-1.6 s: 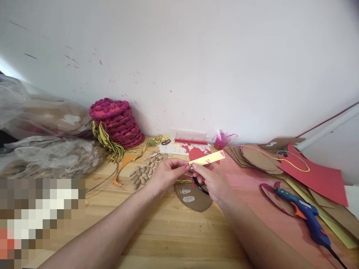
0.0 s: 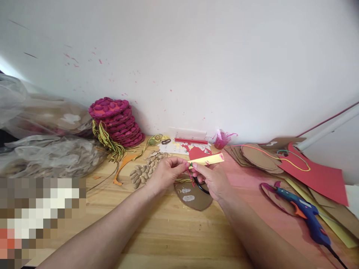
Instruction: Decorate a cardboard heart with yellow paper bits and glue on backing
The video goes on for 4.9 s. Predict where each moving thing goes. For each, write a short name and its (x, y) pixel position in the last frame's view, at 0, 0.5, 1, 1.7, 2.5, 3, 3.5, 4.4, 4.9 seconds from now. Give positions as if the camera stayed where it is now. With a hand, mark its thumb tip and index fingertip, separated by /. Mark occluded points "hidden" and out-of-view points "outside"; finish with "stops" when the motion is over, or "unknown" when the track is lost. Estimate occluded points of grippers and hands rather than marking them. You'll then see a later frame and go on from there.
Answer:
left hand: (192, 163)/(189, 168) (192, 165)/(191, 166) (193, 167)/(191, 168) (191, 170)/(191, 167) (193, 170)/(190, 168) (195, 169)/(191, 167) (195, 170)/(193, 168) (193, 167)/(190, 169) (192, 164)/(188, 168)

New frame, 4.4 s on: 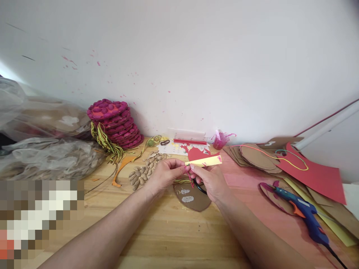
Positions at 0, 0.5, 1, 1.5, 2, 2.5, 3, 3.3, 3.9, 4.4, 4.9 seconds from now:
yellow paper strip: (204, 161) (204, 162) (205, 162) (205, 163) (204, 162) (205, 162) (198, 153) (193, 146) (174, 127) (191, 141) (191, 144)
black scissors: (199, 186) (199, 186) (199, 186) (199, 186) (199, 186) (199, 186) (196, 179) (196, 178) (192, 168) (189, 176) (190, 176)
left hand: (191, 167)/(189, 170) (191, 165)/(187, 169) (191, 167)/(189, 169) (191, 166)/(188, 169) (190, 165)/(186, 168) (190, 164)/(185, 168) (185, 158)/(181, 162) (179, 152)/(177, 156) (162, 140)/(163, 144) (179, 151)/(177, 156) (181, 154)/(178, 158)
right hand: (190, 164)/(192, 169) (193, 163)/(191, 166) (192, 164)/(193, 169) (191, 165)/(192, 169) (195, 160)/(194, 166) (197, 159)/(195, 164) (195, 173)/(198, 173) (201, 179)/(204, 177) (188, 172)/(193, 176) (180, 178)/(187, 183) (183, 174)/(192, 184)

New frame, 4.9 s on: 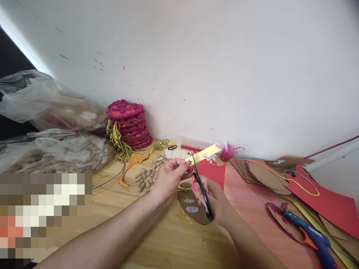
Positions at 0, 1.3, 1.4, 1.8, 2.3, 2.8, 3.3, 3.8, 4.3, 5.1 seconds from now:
yellow paper strip: (204, 154) (204, 155) (204, 155) (203, 156) (204, 156) (206, 159) (208, 162) (220, 175) (240, 196) (233, 170)
black scissors: (201, 186) (200, 185) (200, 185) (199, 184) (201, 185) (203, 185) (203, 185) (222, 208) (263, 245) (265, 219)
left hand: (193, 162)/(189, 166) (192, 161)/(187, 165) (192, 160)/(187, 165) (192, 161)/(187, 165) (193, 162)/(186, 165) (192, 162)/(185, 165) (194, 164)/(186, 167) (209, 181)/(201, 183) (245, 207)/(231, 208) (235, 192)/(224, 192)

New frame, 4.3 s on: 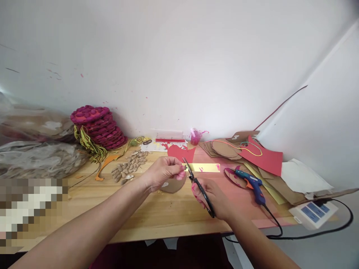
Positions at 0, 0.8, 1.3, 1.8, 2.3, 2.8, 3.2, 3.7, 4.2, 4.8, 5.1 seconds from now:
yellow paper strip: (203, 167) (200, 151) stops
black scissors: (198, 186) (203, 172) (178, 149) (176, 156) (177, 155) (178, 156) (178, 156) (176, 158) (173, 163) (176, 156) (176, 157)
small yellow paper piece with green star: hidden (185, 161) (165, 154) (164, 158) (165, 159) (166, 159) (166, 161) (165, 167) (165, 173) (165, 160) (167, 160)
left hand: (189, 166)/(183, 171) (187, 161)/(183, 164) (166, 154)/(163, 158) (166, 158)/(163, 161) (166, 159)/(164, 162) (166, 159)/(164, 162) (164, 154)/(165, 163) (166, 163)/(165, 166) (165, 171)/(165, 173) (164, 158)/(163, 161) (166, 159)/(165, 163)
right hand: (191, 185)/(201, 198) (196, 167)/(196, 182) (166, 152)/(170, 155) (165, 160)/(167, 161) (167, 160)/(169, 162) (167, 160)/(171, 162) (167, 160)/(171, 162) (167, 166)/(170, 166) (169, 174)/(170, 172) (166, 163)/(169, 165) (165, 164)/(170, 166)

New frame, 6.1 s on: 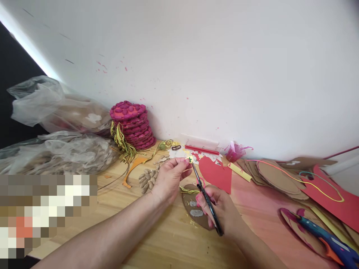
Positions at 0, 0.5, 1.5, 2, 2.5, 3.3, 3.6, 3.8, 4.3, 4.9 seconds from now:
right hand: (194, 198)/(207, 208) (191, 199)/(200, 208) (186, 194)/(195, 207) (186, 194)/(194, 207) (188, 195)/(198, 209) stops

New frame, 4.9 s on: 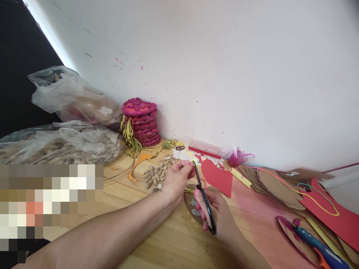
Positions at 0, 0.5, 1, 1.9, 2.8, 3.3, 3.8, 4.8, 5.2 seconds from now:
black scissors: (203, 194) (202, 195) (206, 197) (221, 185) (223, 183) (225, 197) (229, 204) (228, 210) (228, 209)
small yellow paper piece with green star: (193, 161) (194, 162) (190, 157) (207, 187) (208, 183) (200, 172) (202, 175) (204, 179) (203, 179)
left hand: (197, 161)/(193, 165) (197, 162)/(193, 166) (193, 156)/(190, 159) (211, 188)/(205, 189) (213, 181)/(206, 183) (204, 171)/(198, 172) (207, 174)/(199, 175) (208, 177)/(202, 180) (208, 178)/(201, 179)
right hand: (192, 193)/(199, 208) (193, 197)/(200, 211) (197, 194)/(203, 205) (207, 189)/(210, 192) (211, 182)/(210, 190) (215, 199)/(220, 207) (218, 207)/(227, 216) (218, 216)/(233, 222) (218, 215)/(234, 221)

